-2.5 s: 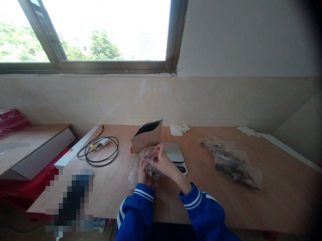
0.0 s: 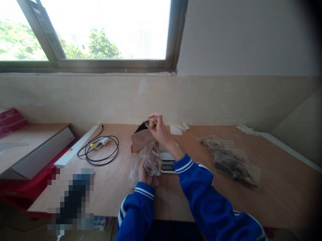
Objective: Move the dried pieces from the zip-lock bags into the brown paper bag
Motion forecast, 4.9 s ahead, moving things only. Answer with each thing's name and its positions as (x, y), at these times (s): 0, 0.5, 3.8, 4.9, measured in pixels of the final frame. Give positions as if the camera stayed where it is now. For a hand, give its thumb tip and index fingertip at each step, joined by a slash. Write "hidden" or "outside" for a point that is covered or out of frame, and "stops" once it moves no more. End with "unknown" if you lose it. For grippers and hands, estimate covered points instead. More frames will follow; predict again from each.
right hand: (148, 125)/(148, 117) (146, 125)/(144, 122) (166, 135)/(162, 132) (184, 174)/(181, 167)

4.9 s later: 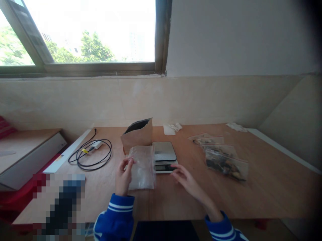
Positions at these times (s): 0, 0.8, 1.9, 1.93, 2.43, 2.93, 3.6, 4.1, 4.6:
clear zip-lock bag: hidden (139, 169) (126, 172) stops
clear zip-lock bag: (227, 165) (229, 167) (186, 191) (182, 190) (170, 174) (170, 176) (173, 177) (149, 157) (148, 163)
right hand: (175, 173)/(173, 168) (221, 169)/(221, 168) (200, 169)/(200, 165) (199, 168)/(200, 166) (171, 178)/(174, 185) (172, 179)/(170, 185) (194, 172)/(191, 182) (171, 154)/(166, 153) (142, 161)/(141, 152)

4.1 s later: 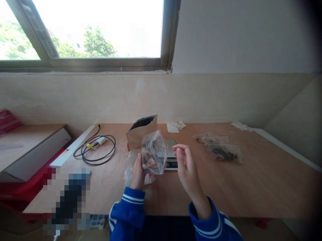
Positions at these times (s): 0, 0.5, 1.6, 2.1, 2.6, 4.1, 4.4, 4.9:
clear zip-lock bag: (154, 153) (153, 160) hidden (150, 158) hidden (149, 158) stops
handful of dried pieces: hidden hidden (150, 156) (152, 154) (150, 156) (144, 121) (142, 122) hidden
right hand: (178, 150)/(172, 149) (146, 157)/(145, 148) (146, 160)/(144, 156) (146, 155)/(144, 153) (145, 159)/(143, 158) (142, 124)/(142, 116) stops

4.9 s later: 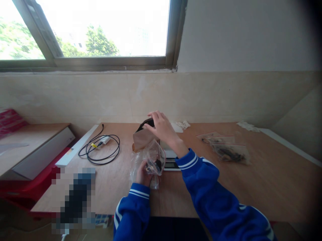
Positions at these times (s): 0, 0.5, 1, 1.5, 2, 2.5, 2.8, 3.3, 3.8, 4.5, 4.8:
clear zip-lock bag: (154, 158) (153, 158) (153, 157) (149, 153) (151, 150) (154, 149) (156, 151) (155, 152) (158, 153) (148, 152) (144, 154)
handful of dried pieces: hidden hidden (161, 161) (160, 158) (164, 148) (164, 149) (162, 153) (162, 155) (160, 154) (164, 149) (165, 145)
left hand: (148, 161)/(151, 159) (146, 161)/(149, 157) (148, 166)/(148, 156) (150, 163)/(146, 153) (151, 162)/(148, 156) (154, 164)/(152, 156) (153, 162)/(151, 156) (146, 161)/(147, 158) (148, 161)/(149, 157) (140, 160)/(142, 152) (136, 160)/(138, 153)
right hand: (146, 124)/(148, 117) (159, 136)/(154, 139) (158, 169)/(155, 161) (158, 166)/(154, 158) (160, 153)/(158, 146) (158, 149)/(154, 148) (153, 153)/(151, 154) (155, 158)/(150, 153) (153, 159)/(150, 152) (159, 156)/(155, 151) (163, 152)/(157, 148)

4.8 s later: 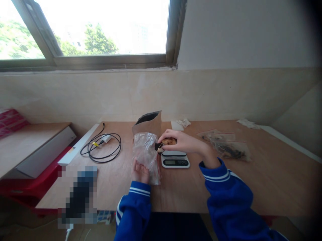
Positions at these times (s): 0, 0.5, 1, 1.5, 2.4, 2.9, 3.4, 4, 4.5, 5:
clear zip-lock bag: (145, 151) (145, 154) (144, 155) (143, 154) (143, 154) (151, 155) (166, 165) (163, 163) (147, 163) (147, 164)
clear zip-lock bag: (232, 151) (232, 151) (232, 151) (232, 151) (232, 151) (232, 151) (232, 151) (232, 151) (234, 149) (241, 154)
handful of dried pieces: (167, 143) (155, 117) (154, 120) hidden hidden hidden hidden hidden hidden hidden
left hand: (138, 158)/(139, 151) (138, 160)/(138, 153) (137, 159)/(138, 153) (137, 160)/(137, 152) (137, 160)/(137, 153) (145, 161)/(145, 158) (160, 165)/(162, 162) (156, 163)/(155, 160) (138, 160)/(135, 152) (146, 164)/(148, 153)
right hand: (164, 149)/(158, 145) (152, 119)/(149, 116) (150, 124)/(150, 116) (144, 119)/(148, 116) (156, 118)/(155, 120) (159, 149)/(158, 150) (176, 153)/(170, 150) (190, 147)/(187, 148) (219, 150)/(223, 146) (240, 158)/(242, 153)

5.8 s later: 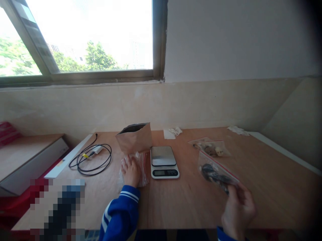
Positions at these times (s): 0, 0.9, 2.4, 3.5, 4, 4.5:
clear zip-lock bag: (218, 174) (167, 177) (167, 186) (151, 166) (146, 172) (143, 167)
left hand: (136, 166)/(134, 159) (173, 184)/(171, 186) (167, 180)/(168, 188) (146, 165)/(155, 164) (139, 166)/(144, 162) (139, 166)/(143, 160)
right hand: (229, 183)/(234, 181) (183, 177)/(187, 176) (169, 185)/(171, 191) (177, 181)/(171, 187) (144, 164)/(141, 155) (141, 166)/(142, 151)

